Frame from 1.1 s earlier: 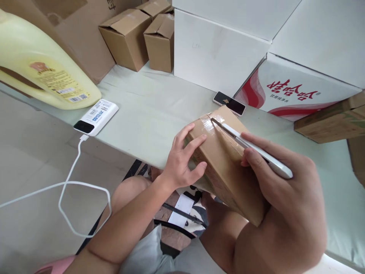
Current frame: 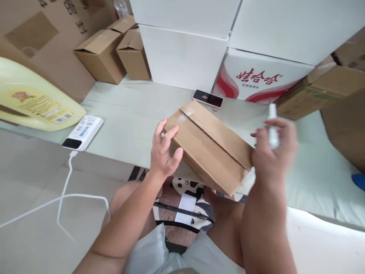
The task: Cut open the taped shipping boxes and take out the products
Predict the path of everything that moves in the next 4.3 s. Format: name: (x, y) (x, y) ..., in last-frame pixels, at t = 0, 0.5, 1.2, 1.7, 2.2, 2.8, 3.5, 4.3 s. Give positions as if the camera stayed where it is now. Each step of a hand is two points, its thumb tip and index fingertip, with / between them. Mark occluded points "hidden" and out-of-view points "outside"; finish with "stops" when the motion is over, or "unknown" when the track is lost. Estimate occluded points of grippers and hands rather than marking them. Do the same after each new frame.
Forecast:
brown shipping box with green print: (210, 148) (210, 141) (220, 139) (217, 134) (204, 151) (221, 161) (223, 169) (191, 171)
white utility knife: (273, 128) (258, 144) (286, 151) (286, 151) (286, 151) (286, 151) hidden hidden
white product box with brown squares: hidden hidden hidden (224, 124) (200, 147) (202, 160) (202, 160) (200, 164)
left hand: (181, 151)/(177, 128) (190, 141)/(181, 119) (201, 140)/(191, 119) (182, 142)/(172, 126) (157, 110)/(146, 126) (172, 144)/(182, 152) (165, 158)/(162, 146) (156, 160)/(163, 167)
right hand: (263, 130)/(265, 126) (246, 145)/(245, 142) (221, 172)/(225, 136) (238, 159)/(244, 134) (262, 146)/(248, 147) (289, 175)/(228, 173) (309, 192)/(262, 179) (204, 178)/(187, 142)

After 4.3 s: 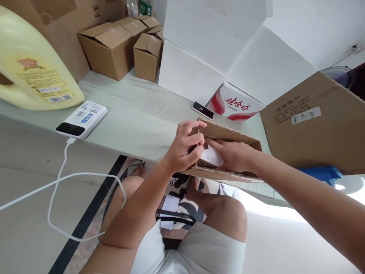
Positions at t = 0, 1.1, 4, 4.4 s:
brown shipping box with green print: (227, 151) (225, 124) stops
white product box with brown squares: (211, 156) (219, 216) (257, 119) (260, 116)
left hand: (199, 145)/(199, 151) (214, 158)/(216, 153) (194, 134)/(186, 139) (199, 139)/(190, 143)
right hand: (214, 166)/(201, 140) (240, 219)/(227, 198) (259, 133)/(255, 135) unknown

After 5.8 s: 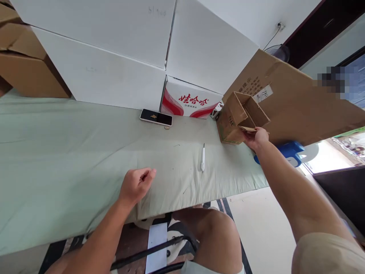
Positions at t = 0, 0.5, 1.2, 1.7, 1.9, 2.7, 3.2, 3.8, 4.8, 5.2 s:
brown shipping box with green print: (241, 119) (228, 106) (222, 111) stops
smartphone in pale case: (156, 117) (156, 117) (156, 117) (156, 117) (156, 117) (136, 128) (140, 147) (148, 120) hidden hidden
narrow plain brown shipping box: (31, 65) (31, 65) (31, 65) (31, 65) (31, 65) (31, 65) (31, 65) (31, 65) (34, 73) (11, 90)
small cardboard scrap: (153, 116) (153, 116) (157, 119) (187, 138) stops
left hand: (154, 171)/(141, 183) (157, 171)/(144, 182) (142, 173)/(124, 188) (138, 175)/(122, 192) (141, 177)/(124, 194) (143, 174)/(123, 189) (145, 175)/(127, 193) (138, 173)/(115, 191) (88, 182)/(62, 210) (82, 177)/(66, 203)
right hand: (254, 129)/(253, 127) (223, 115)/(219, 119) (156, 121)/(157, 120) (189, 138)/(191, 139) (182, 137)/(180, 134) (147, 142)/(136, 114) (152, 155)/(142, 124) (150, 129)/(147, 116) (29, 84)/(33, 73) (19, 112)/(2, 86)

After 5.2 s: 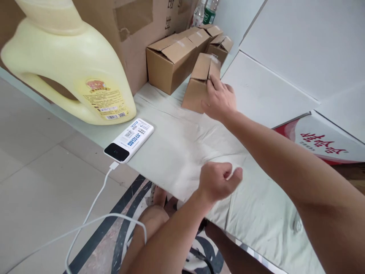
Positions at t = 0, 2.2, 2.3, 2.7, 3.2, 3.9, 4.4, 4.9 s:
white utility knife: (298, 223) hidden hidden hidden outside outside outside outside
narrow plain brown shipping box: (201, 82) (345, 260) (345, 262) (341, 259) (339, 256) (340, 257) (343, 261) (356, 269)
left hand: (240, 170)/(222, 182) (298, 251)/(286, 221) (298, 253)/(289, 223) (292, 250)/(290, 223) (287, 243)/(285, 219) (292, 249)/(285, 219) (295, 252)/(288, 222) (301, 245)/(288, 220)

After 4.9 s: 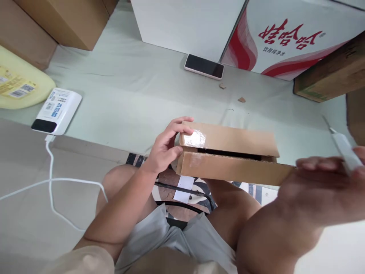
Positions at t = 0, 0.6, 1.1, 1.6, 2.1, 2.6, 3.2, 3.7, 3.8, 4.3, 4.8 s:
white utility knife: (344, 148) (256, 140) (252, 130) stops
narrow plain brown shipping box: (229, 154) (193, 123) (208, 144) (212, 147) (201, 142) (195, 152) (171, 114) (139, 71) (146, 67) stops
yellow snack box: hidden hidden (200, 150) (185, 151) hidden hidden hidden (230, 133) (224, 133) (218, 163) (226, 117)
left hand: (187, 152)/(191, 137) (151, 102)/(147, 116) (148, 130)/(168, 126) (125, 137)/(148, 138) (140, 130)/(142, 127) (131, 131)/(116, 149) (102, 108)/(112, 133) (96, 99)/(103, 118) (117, 111)/(120, 134) (208, 151)/(201, 141) (218, 132)/(206, 122)
right hand: (338, 163)/(339, 153) (250, 144)/(257, 132) (249, 159)/(234, 149) (226, 160)/(223, 149) (206, 168)/(196, 160) unknown

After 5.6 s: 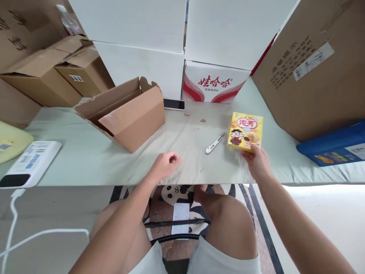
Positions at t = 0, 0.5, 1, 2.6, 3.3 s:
narrow plain brown shipping box: (124, 113) (124, 113) (124, 113) (256, 105) (243, 82)
yellow snack box: (245, 132) (242, 112) (240, 98) (233, 97) hidden
left hand: (182, 158)/(175, 165) (184, 158)/(175, 168) (184, 160)/(177, 172) (184, 160)/(180, 173) (176, 150)/(166, 157)

